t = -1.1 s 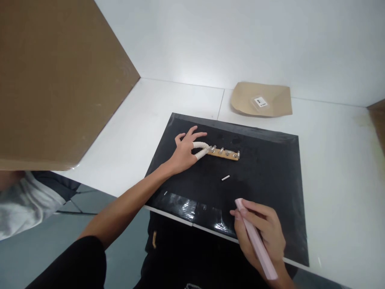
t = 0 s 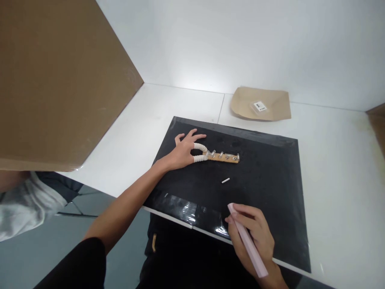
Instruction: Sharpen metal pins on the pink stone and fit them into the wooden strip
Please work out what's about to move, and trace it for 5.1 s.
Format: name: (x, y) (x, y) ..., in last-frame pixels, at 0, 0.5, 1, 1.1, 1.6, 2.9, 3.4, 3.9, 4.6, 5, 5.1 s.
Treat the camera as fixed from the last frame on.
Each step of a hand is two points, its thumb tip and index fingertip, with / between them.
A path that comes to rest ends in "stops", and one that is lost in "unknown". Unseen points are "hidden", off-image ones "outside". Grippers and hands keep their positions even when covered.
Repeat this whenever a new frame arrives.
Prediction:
pink sharpening stone: (247, 239) (245, 237) (275, 201) (269, 198) (281, 203) (264, 209) stops
left hand: (205, 158)/(205, 155) (202, 164)/(209, 143) (241, 268)/(243, 197) (249, 285)/(251, 206) (212, 203)/(207, 156) (211, 163)/(212, 152) (207, 159)/(208, 156) (207, 157)/(207, 156) (211, 160)/(212, 154) (210, 155)/(210, 157) (210, 155)/(211, 158)
right hand: (233, 218)/(230, 215) (234, 217)/(230, 214) (252, 182)/(256, 180) (249, 177)/(253, 176) (255, 183)/(259, 179) (247, 196)/(251, 189) (248, 198)/(250, 191) stops

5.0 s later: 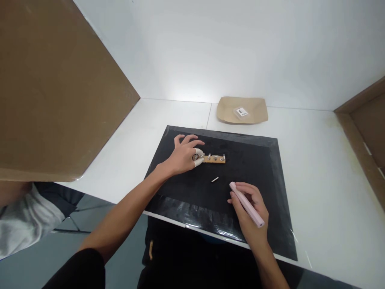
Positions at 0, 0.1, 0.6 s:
small metal pin: (203, 156) (203, 157) (200, 177)
left hand: (201, 158)/(201, 160) (200, 158)/(201, 161) (198, 178)/(197, 179)

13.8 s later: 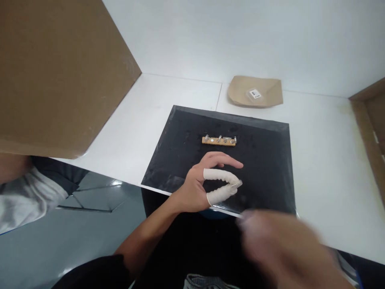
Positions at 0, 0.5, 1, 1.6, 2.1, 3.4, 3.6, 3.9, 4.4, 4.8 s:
pink sharpening stone: hidden hidden (322, 253) (262, 225) (243, 215) (235, 215) (235, 214) stops
small metal pin: (238, 185) (240, 184) (241, 189) (209, 139) (213, 137) (213, 137) (213, 137) (214, 135) (212, 132) (209, 132)
left hand: (236, 187)/(238, 187) (238, 185)/(242, 186) (242, 188)/(245, 190) (210, 141)/(211, 140) (211, 138)/(213, 130) (217, 133)/(216, 130) (219, 134)/(216, 131) (215, 134)/(215, 135) (211, 128)/(213, 132) (208, 129)/(211, 131)

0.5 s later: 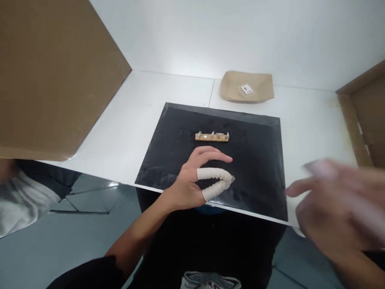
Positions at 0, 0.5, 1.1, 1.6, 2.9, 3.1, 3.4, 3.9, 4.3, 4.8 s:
pink sharpening stone: hidden (307, 240) (252, 219) (235, 210) (229, 210) (228, 210) (228, 210) (228, 209) (227, 208) (226, 206)
small metal pin: (232, 180) (233, 185) (202, 137) (205, 135) (205, 135) (205, 135) (207, 133) (204, 130) (201, 130) (201, 129)
left hand: (228, 181)/(232, 181) (232, 183)/(235, 185) (202, 139)/(202, 138) (203, 136)/(204, 128) (209, 131)/(208, 128) (211, 132)/(208, 129) (207, 132)/(207, 133) (203, 126)/(205, 130) (200, 127)/(203, 129) (191, 125)/(195, 130)

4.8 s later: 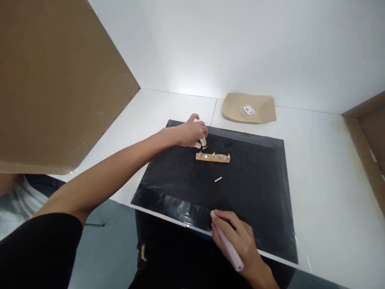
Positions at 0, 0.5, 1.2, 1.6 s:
small metal pin: (204, 148) (198, 141) (208, 153) (210, 154)
left hand: (194, 143)/(197, 148) (195, 144)/(196, 144) (205, 156)/(207, 156) (205, 155)/(209, 157)

